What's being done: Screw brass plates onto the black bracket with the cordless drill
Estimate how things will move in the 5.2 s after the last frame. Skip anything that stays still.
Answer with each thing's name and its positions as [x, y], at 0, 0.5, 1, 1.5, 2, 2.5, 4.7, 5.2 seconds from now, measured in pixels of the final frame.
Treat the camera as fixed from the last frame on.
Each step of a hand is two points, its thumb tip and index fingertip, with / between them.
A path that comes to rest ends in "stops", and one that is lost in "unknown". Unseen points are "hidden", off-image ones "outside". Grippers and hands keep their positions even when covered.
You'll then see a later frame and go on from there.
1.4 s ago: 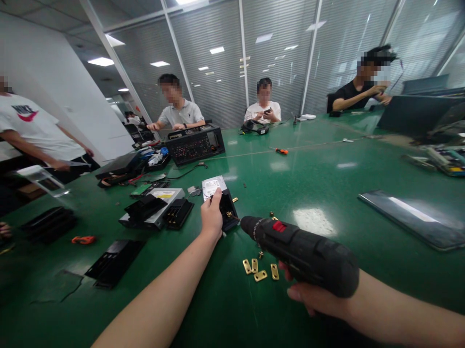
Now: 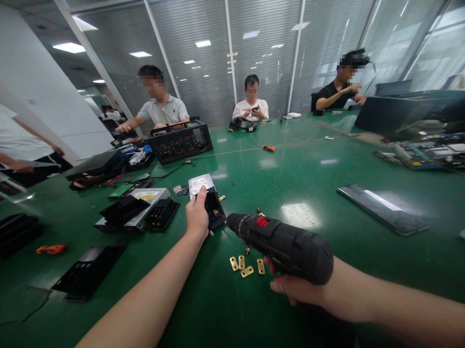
black and red cordless drill: [282, 246] [282, 246] [282, 246] [283, 244] [283, 244] [284, 244] [293, 224] [301, 246]
black bracket: [213, 208] [213, 209] [213, 209] [213, 208] [213, 208] [214, 209] hidden [202, 202]
right hand: [274, 294]/[272, 277] [273, 291]/[269, 273] [274, 290]/[274, 278] [270, 291]/[273, 279] [269, 291]/[272, 282] [266, 292]/[267, 275] [277, 255]/[271, 258] [286, 274]/[271, 260]

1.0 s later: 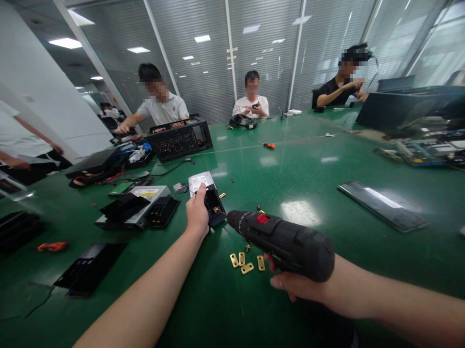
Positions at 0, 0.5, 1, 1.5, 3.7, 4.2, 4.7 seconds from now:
black and red cordless drill: [283, 243] [283, 241] [283, 241] [284, 241] [293, 221] [301, 243] [288, 250]
black bracket: [213, 206] [213, 206] [213, 206] [214, 206] hidden [202, 199] [209, 203]
right hand: [275, 286]/[274, 274] [271, 287]/[273, 275] [269, 287]/[272, 278] [266, 288]/[267, 271] [278, 252]/[271, 254] [286, 271]/[272, 257] [278, 279]/[286, 276]

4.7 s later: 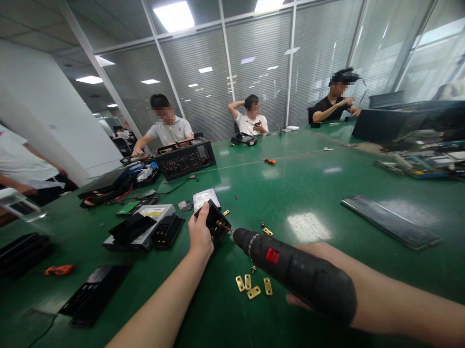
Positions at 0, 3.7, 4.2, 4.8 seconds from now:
black and red cordless drill: [296, 273] [306, 266] stops
left hand: [208, 202]/[210, 206] [218, 203]/[216, 207] stops
right hand: [288, 305]/[296, 302] [293, 316]/[291, 305] [295, 321]/[293, 299] [294, 313]/[308, 312]

